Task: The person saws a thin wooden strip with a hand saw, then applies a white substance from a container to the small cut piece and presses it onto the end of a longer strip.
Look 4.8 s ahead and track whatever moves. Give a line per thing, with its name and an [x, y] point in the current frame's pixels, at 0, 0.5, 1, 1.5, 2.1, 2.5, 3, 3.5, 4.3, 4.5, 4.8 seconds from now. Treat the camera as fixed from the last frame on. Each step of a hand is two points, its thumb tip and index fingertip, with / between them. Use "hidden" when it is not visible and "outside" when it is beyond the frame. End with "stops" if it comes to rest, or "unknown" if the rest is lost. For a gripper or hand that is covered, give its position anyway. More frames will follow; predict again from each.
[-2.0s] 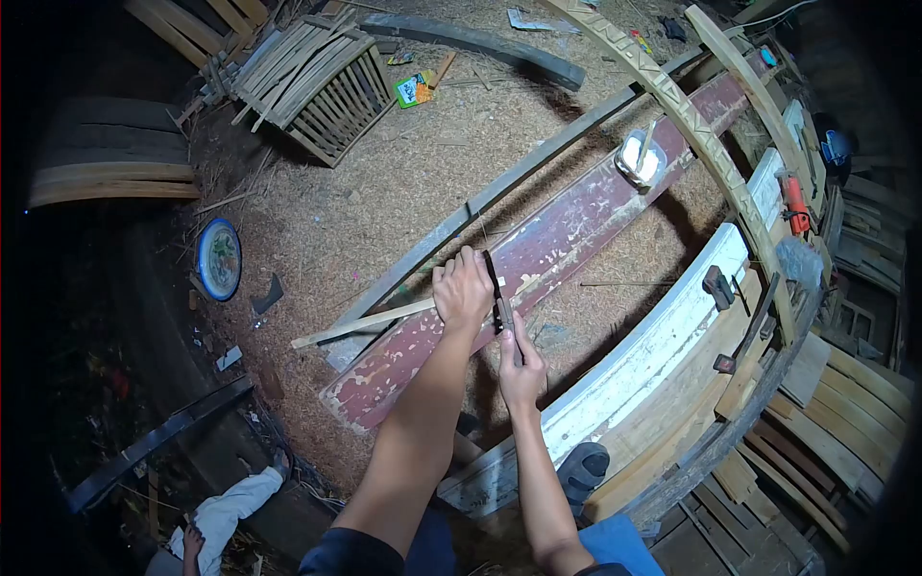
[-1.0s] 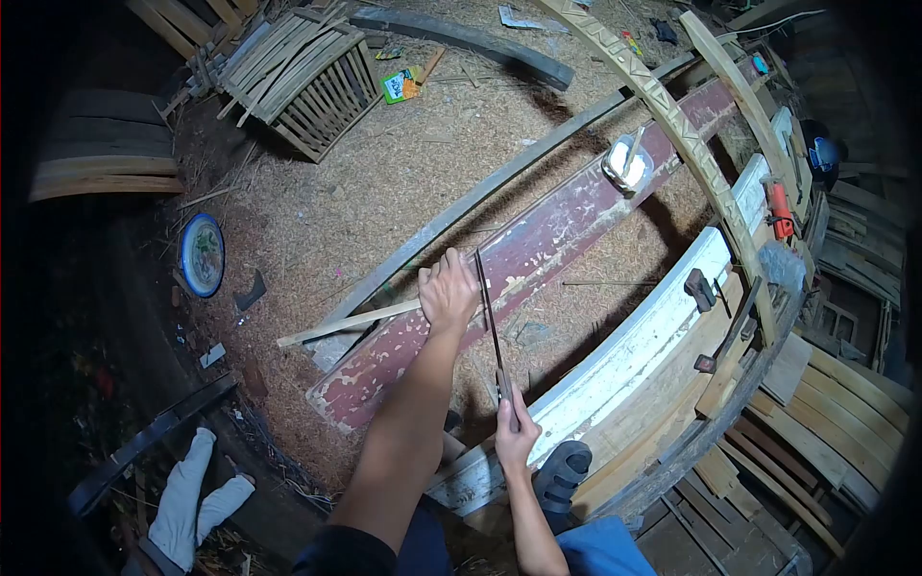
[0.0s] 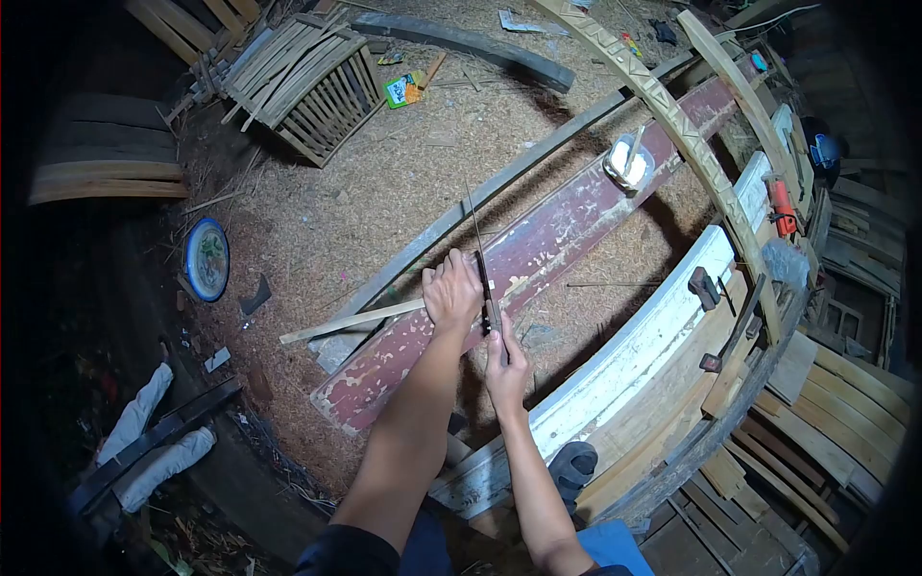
hand saw with wooden handle: [486, 278] [515, 324] [486, 289] [487, 277] [486, 277] [518, 344] [485, 271] [487, 287] [486, 276] [489, 302] [526, 329]
left hand: [464, 254]/[459, 259] [466, 253]/[459, 257] [467, 253]/[457, 239] [467, 256]/[460, 247] [467, 254]/[460, 256] stops
right hand: [495, 331]/[502, 309] [521, 384]/[533, 365] [498, 334]/[506, 314] [500, 332]/[508, 313] [498, 332]/[505, 311] [521, 403]/[532, 383] [501, 327]/[510, 307] [496, 341]/[505, 321] [496, 333]/[505, 313] [497, 357]/[507, 336] [528, 393]/[538, 371]

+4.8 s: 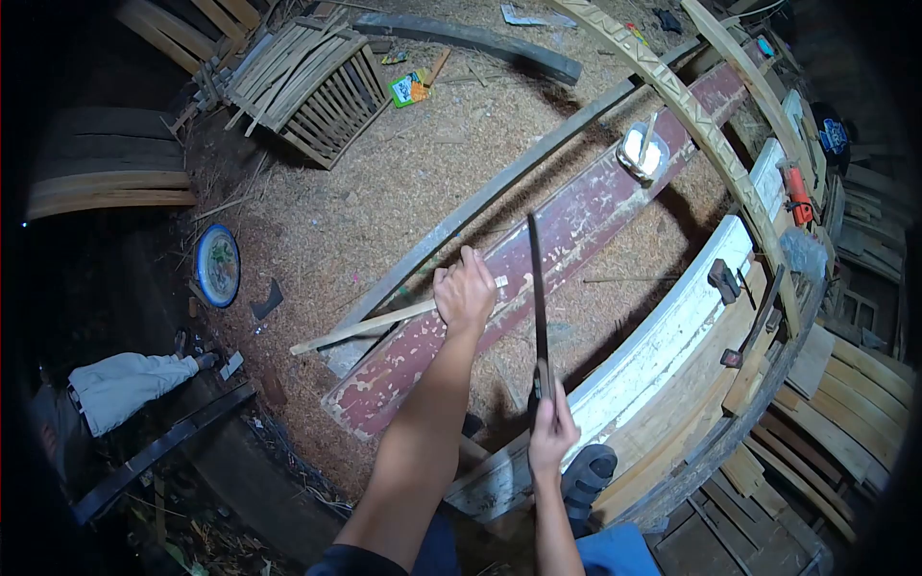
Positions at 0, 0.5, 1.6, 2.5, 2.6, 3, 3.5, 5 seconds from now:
hand saw with wooden handle: [542, 328] [499, 261] [514, 275] [498, 267] [499, 268] [505, 318] [502, 284] [796, 291]
long thin wooden strip: [396, 315] [393, 317] [395, 315] [391, 314] [390, 314] [391, 312] [394, 316] [693, 323]
left hand: [477, 252]/[469, 256] [476, 253]/[471, 259] [475, 250]/[470, 253] [474, 251]/[466, 249] [475, 251]/[467, 251] [475, 251]/[468, 254] [476, 250]/[468, 249] [722, 304]/[740, 298]
right hand: [545, 396]/[555, 373] [516, 323]/[524, 302] [530, 342]/[539, 323] [511, 331]/[518, 311] [512, 331]/[519, 310] [513, 375]/[520, 355] [518, 344]/[527, 324] [772, 362]/[776, 336]

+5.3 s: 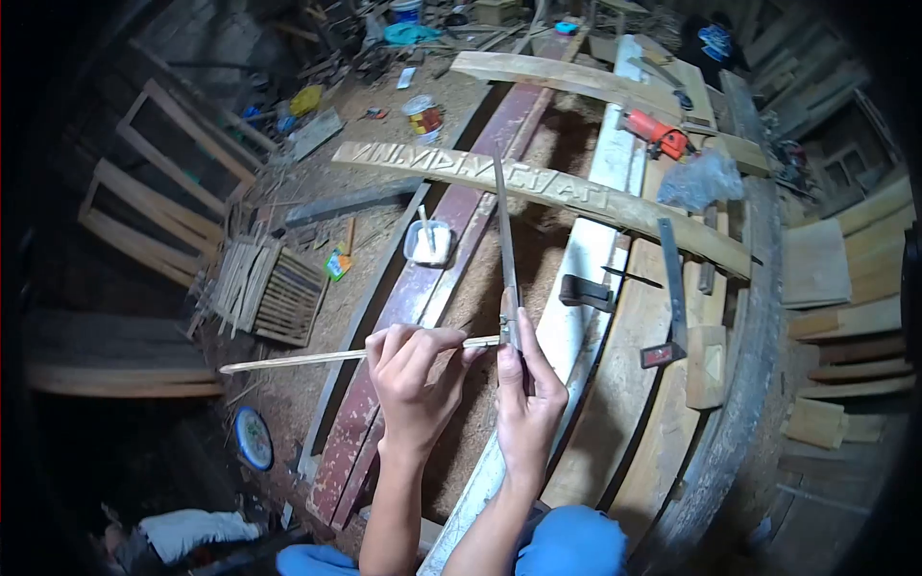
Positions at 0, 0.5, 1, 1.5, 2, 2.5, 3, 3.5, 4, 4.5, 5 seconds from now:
hand saw with wooden handle: [510, 274] [413, 264] [331, 255] [300, 242] [357, 220] [393, 224] [357, 325] [347, 384] [346, 384] [342, 396] [344, 392]
long thin wooden strip: [357, 354] [311, 364] [271, 348] [253, 324] [277, 327] [289, 339] [307, 439] [319, 449] stops
left hand: [460, 345]/[458, 336] [410, 362]/[393, 352] [321, 338]/[321, 323] [286, 311]/[292, 298] [355, 296]/[351, 282] [396, 299]/[383, 278] [348, 380]/[340, 373] [355, 401]/[349, 398] stops
right hand: [507, 345]/[519, 312] [408, 348]/[414, 336] [330, 325]/[341, 311] [300, 305]/[310, 292] [379, 285]/[379, 276] [414, 286]/[407, 275] [377, 362]/[387, 334] [366, 410]/[371, 388] [372, 411]/[367, 388] [368, 425]/[362, 400] [371, 425]/[358, 398]

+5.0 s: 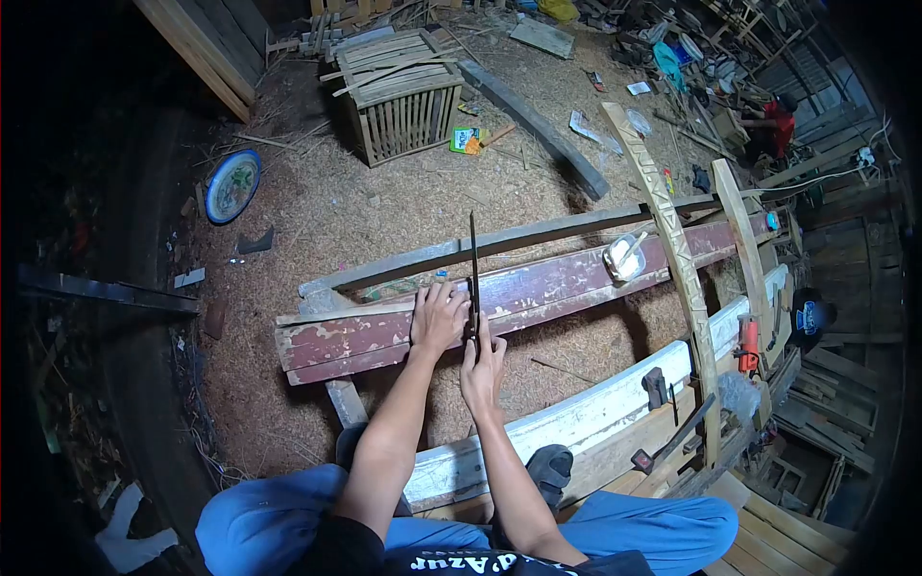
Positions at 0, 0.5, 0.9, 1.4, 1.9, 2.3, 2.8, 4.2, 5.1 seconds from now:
hand saw with wooden handle: [475, 291] [474, 294] [480, 324] [486, 300] [476, 291] [472, 289] [480, 334] [480, 325] [504, 312]
long thin wooden strip: [375, 310] [374, 311] [375, 310] [375, 313] [373, 314] [373, 314] [374, 315] [370, 313] [384, 345]
left hand: [465, 301]/[463, 294] [464, 302]/[462, 296] [465, 302]/[462, 296] [467, 298]/[461, 292] [465, 298]/[461, 293] [463, 300]/[463, 293] [465, 299]/[464, 293] [465, 300]/[462, 293] [471, 280]/[463, 270]
right hand: [471, 341]/[486, 310] [471, 347]/[483, 314] [481, 372]/[491, 342] [486, 348]/[497, 317] [477, 339]/[487, 309] [474, 339]/[483, 309] [483, 386]/[491, 356] [487, 375]/[493, 346] [521, 359]/[532, 334]

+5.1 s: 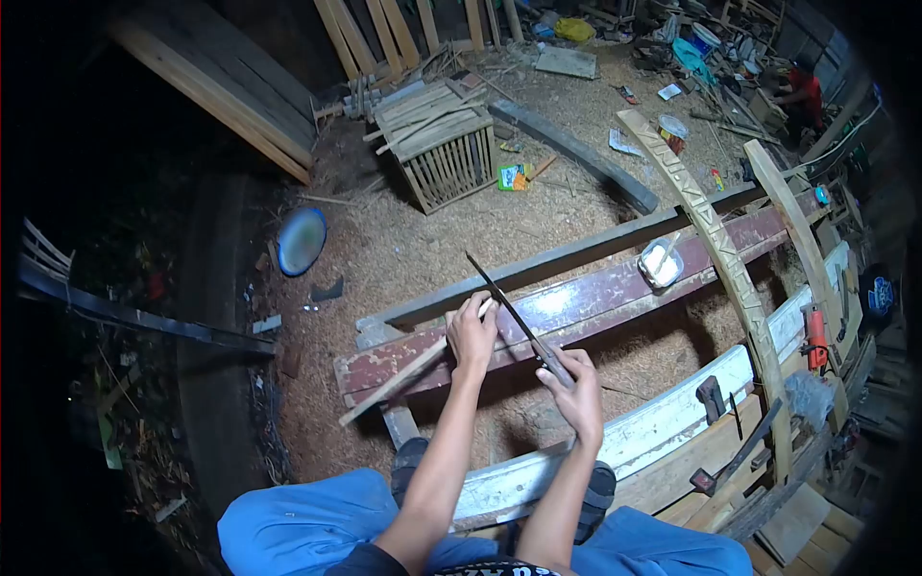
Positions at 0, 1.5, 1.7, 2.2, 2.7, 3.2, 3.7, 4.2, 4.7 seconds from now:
hand saw with wooden handle: [521, 325] [546, 282] [550, 282] [553, 306] [551, 309] [554, 304] [541, 311] stops
left hand: [494, 301]/[486, 292] [510, 331]/[504, 318] [525, 341]/[521, 330] [542, 370]/[544, 357] [542, 376]/[538, 360] [545, 375]/[543, 359] [538, 374]/[534, 361] stops
right hand: [540, 370]/[552, 346] [539, 336]/[560, 317] [548, 339]/[573, 317] [555, 371]/[563, 352] [556, 374]/[563, 357] [558, 371]/[567, 357] [549, 377]/[558, 356] stops

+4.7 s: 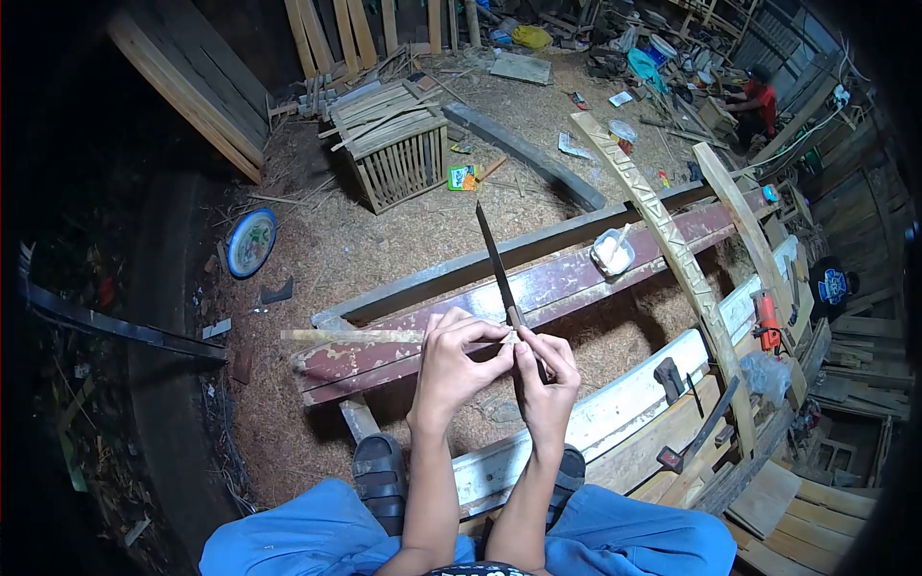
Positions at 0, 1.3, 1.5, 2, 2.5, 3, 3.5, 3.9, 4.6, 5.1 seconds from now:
hand saw with wooden handle: [506, 291] [513, 277] [507, 276] [493, 277] [483, 275] [468, 281] [463, 305] [456, 318] stops
long thin wooden strip: [396, 336] [401, 325] [393, 311] [378, 315] [381, 309] [379, 317] [379, 336] stops
left hand: [512, 343]/[501, 332] [507, 342]/[502, 333] [503, 337]/[501, 328] [487, 331]/[483, 323] [480, 317]/[472, 312] [462, 310]/[458, 308] [457, 315]/[450, 313] stops
right hand: [518, 347]/[524, 325] [521, 342]/[525, 329] [516, 341]/[521, 329] [496, 331]/[502, 321] [486, 318]/[492, 307] [477, 324]/[496, 298] [474, 349]/[486, 334] [465, 354]/[476, 340] [464, 356]/[472, 347] [465, 358]/[473, 349]

